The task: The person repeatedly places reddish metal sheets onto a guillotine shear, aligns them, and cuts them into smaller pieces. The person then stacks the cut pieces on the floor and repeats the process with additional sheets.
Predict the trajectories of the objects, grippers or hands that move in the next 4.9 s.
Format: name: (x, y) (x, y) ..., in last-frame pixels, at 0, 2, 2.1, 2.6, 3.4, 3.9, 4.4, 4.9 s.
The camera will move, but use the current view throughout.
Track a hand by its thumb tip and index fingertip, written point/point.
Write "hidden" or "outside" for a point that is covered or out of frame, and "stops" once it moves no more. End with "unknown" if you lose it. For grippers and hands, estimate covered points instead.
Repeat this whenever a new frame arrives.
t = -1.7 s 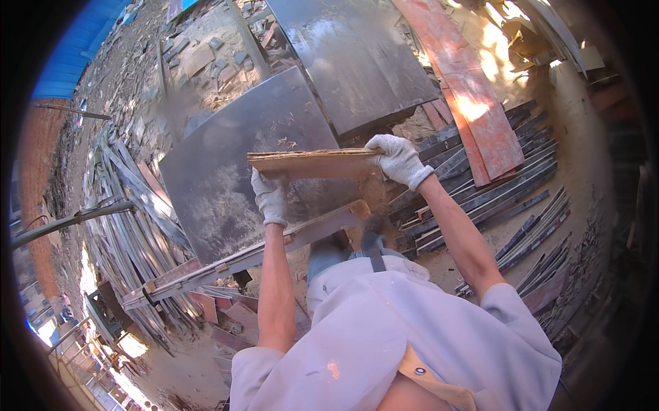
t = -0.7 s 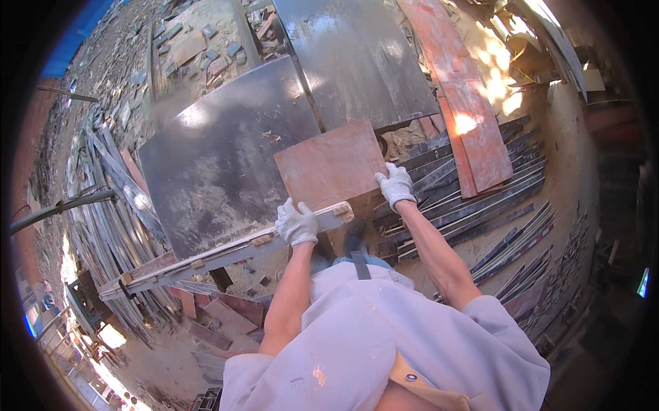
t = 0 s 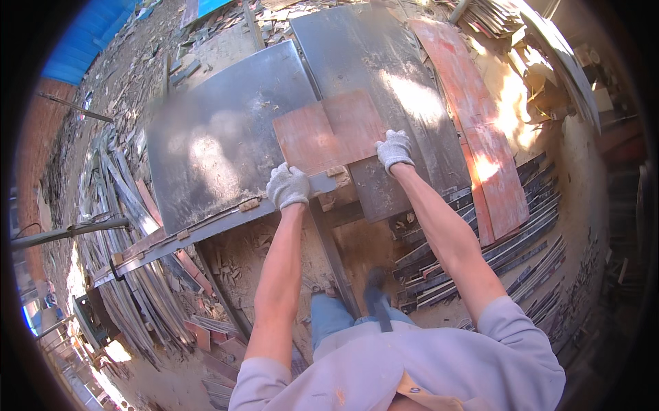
small reddish-brown board: (329, 132) (546, 400) (550, 408) hidden hidden hidden hidden hidden
long cracked red board: (478, 128) (478, 128) (478, 128) (478, 128) (478, 128) (484, 146) (533, 176) (554, 277)
sliding metal table with fence: (227, 139) (264, 235) (254, 238) (243, 234) stops
left hand: (292, 167)/(286, 167) (323, 279)/(314, 270) (324, 276)/(315, 268) (391, 346)/(382, 339) (487, 279)/(483, 261) (491, 261)/(483, 247) (496, 250)/(481, 245) (497, 282)/(488, 285)
right hand: (376, 145)/(389, 138) (528, 408)/(529, 400) (517, 401)/(519, 396) (466, 364)/(462, 358) (502, 248)/(499, 247) (493, 209)/(489, 213) (527, 252)/(523, 252) (548, 360)/(542, 362)

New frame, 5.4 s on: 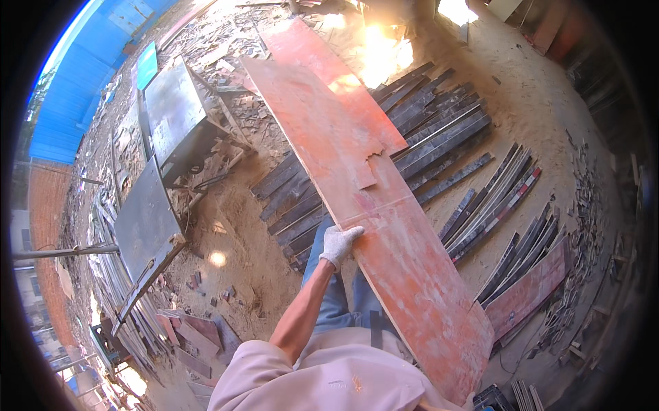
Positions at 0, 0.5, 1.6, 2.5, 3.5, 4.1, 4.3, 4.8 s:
long cracked red board: (371, 211) (290, 233) (123, 217) (130, 195) (128, 222) (129, 189) (128, 184) (125, 172)
sliding metal table with fence: (144, 228) (144, 228) (144, 228) (144, 228) (144, 228) (144, 228) (144, 228) (130, 193)
left hand: (361, 229)/(361, 223) (294, 249)/(292, 239) (145, 232)/(146, 233) (135, 246)/(127, 245) (134, 207)/(130, 199) (132, 209)/(127, 200) (141, 225)/(139, 218) (139, 220)/(139, 217)
right hand: (464, 362)/(458, 365) (486, 346)/(478, 348) (319, 94)/(313, 104) (249, 142)/(253, 149) (233, 190)/(238, 197) (205, 182)/(217, 192) (195, 174)/(210, 186) (197, 151)/(195, 163)

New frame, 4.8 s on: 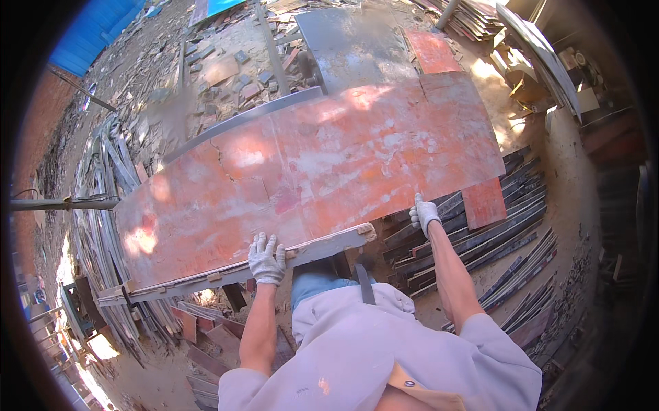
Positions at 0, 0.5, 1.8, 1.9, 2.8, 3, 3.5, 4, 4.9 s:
long cracked red board: (309, 175) (302, 179) (315, 179) (308, 181) (290, 282) (301, 302) (296, 327) (296, 327) (248, 353)
wide red board piece: hidden hidden hidden hidden (430, 139) (442, 192) (434, 304) (361, 271) (367, 266)
sliding metal table with fence: (247, 185) (248, 181) (257, 164) (252, 165) (282, 269) (292, 282) (275, 286) (275, 286) (274, 280)
left hand: (282, 248)/(273, 238) (278, 239)/(269, 230) (269, 227)/(263, 219) (267, 229)/(261, 221) (318, 339)/(307, 330) (325, 336)/(309, 323) (374, 328)/(372, 330) (293, 319)/(287, 322) (318, 326)/(295, 325)
right hand: (417, 193)/(414, 209) (415, 185)/(410, 201) (417, 176)/(412, 186) (414, 177)/(408, 188) (474, 180)/(474, 181) (479, 241)/(478, 240) (488, 329)/(481, 322) (445, 273)/(446, 270) (444, 276)/(445, 273)

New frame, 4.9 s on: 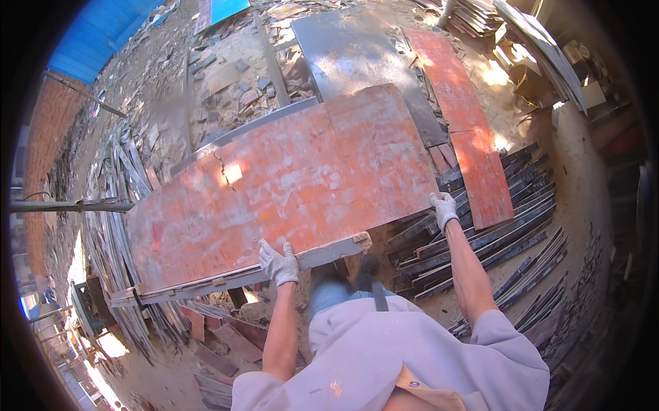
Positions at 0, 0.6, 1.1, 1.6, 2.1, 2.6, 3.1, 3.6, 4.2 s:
long cracked red board: (191, 228) (181, 194) (179, 143) (177, 120) (177, 118) (237, 240) stops
wide red board piece: (335, 170) (321, 144) (300, 101) (287, 79) (267, 81) (283, 150) (215, 281) (174, 401) hidden
narrow red and brown board piece: hidden hidden hidden hidden (366, 74) (407, 146) (412, 181) (407, 172) (359, 182)
sliding metal table with fence: (247, 200) (238, 173) (232, 130) (227, 107) (231, 105) (254, 224) stops
left hand: (285, 243)/(261, 240) (272, 209)/(252, 210) (254, 154)/(238, 156) (250, 125)/(235, 128) (247, 117)/(230, 120) (255, 187)/(260, 200) (245, 355)/(241, 332) outside/(204, 404) (303, 219)/(322, 187)
right hand: (431, 192)/(433, 193) (420, 164)/(424, 167) (400, 109)/(400, 112) (388, 84)/(390, 87) (411, 99)/(410, 101) (445, 187)/(441, 192) (458, 218)/(454, 223) (460, 207)/(455, 211) (429, 238)/(404, 231)

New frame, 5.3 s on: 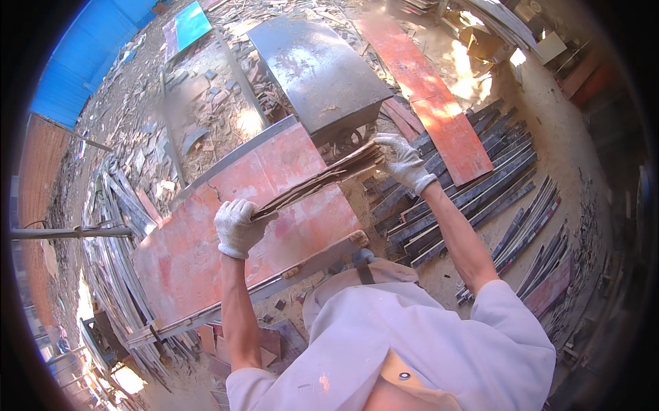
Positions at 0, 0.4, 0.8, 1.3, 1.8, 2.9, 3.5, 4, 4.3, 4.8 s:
long cracked red board: (242, 231) (242, 231) (242, 231) (242, 231) (203, 165) (187, 97) (187, 92) (192, 115) (204, 151) (226, 165)
narrow red and brown board piece: (317, 183) (319, 174) (330, 192) (327, 195) (300, 135) (262, 78) (252, 78) (261, 120) (278, 158) (290, 176)
squarish board offcut: hidden hidden hidden hidden hidden hidden (293, 64) (391, 102) hidden hidden
sliding metal table with fence: (252, 221) (252, 221) (252, 221) (252, 221) (220, 171) (199, 105) (197, 100) (207, 130) (219, 163) (236, 189)
left hand: (276, 213)/(253, 217) (285, 191)/(256, 172) (301, 235)/(276, 226) (305, 242)/(287, 236) (271, 179)/(262, 176) (233, 109)/(229, 109) (225, 107)/(223, 108) (254, 145)/(240, 146) (276, 187)/(257, 188) (284, 206)/(291, 206)
right hand: (377, 162)/(376, 140) (383, 166)/(386, 164) (390, 180)/(396, 172) (389, 185)/(399, 176) (360, 127)/(369, 120) (314, 68)/(326, 63) (311, 61)/(317, 64) (406, 85)/(402, 88) (335, 66)/(336, 72) (306, 196)/(313, 182)

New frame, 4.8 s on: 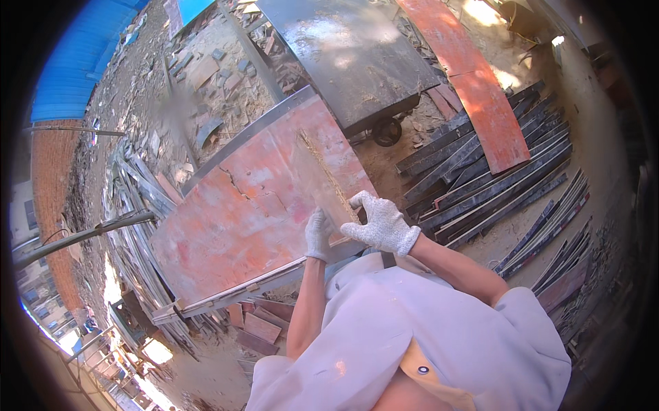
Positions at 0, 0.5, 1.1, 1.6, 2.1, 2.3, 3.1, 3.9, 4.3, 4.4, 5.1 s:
long cracked red board: (252, 206) (252, 206) (252, 206) (252, 206) (213, 118) (207, 94) (199, 87) (198, 95) (216, 145) (227, 165) (281, 236)
narrow red and brown board piece: (324, 185) (347, 176) (364, 178) (359, 160) (322, 102) (304, 76) (285, 51) (275, 57) (301, 115) (309, 142) (359, 234)
small pinkish board offcut: hidden hidden hidden hidden hidden hidden (311, 40) (338, 57) (351, 110) (339, 128) (371, 231)
sliding metal table with fence: (263, 200) (263, 200) (263, 200) (263, 200) (229, 125) (219, 101) (209, 86) (206, 92) (224, 140) (236, 159) (288, 231)
left hand: (317, 210)/(325, 206) (308, 196)/(304, 188) (353, 219)/(333, 205) (348, 204)/(341, 194) (309, 139)/(304, 131) (289, 107)/(286, 101) (272, 79)/(272, 75) (273, 83)/(270, 78) (308, 133)/(294, 132) (323, 161)/(306, 159) (349, 240)/(350, 233)
right hand: (347, 227)/(354, 206) (392, 153)/(393, 128) (405, 188)/(409, 167) (401, 172)/(409, 149) (370, 116)/(373, 91) (349, 82)/(354, 64) (332, 51)/(338, 46) (357, 68)/(357, 73) (375, 113)/(374, 109) (367, 136)/(366, 131) (374, 244)/(384, 232)

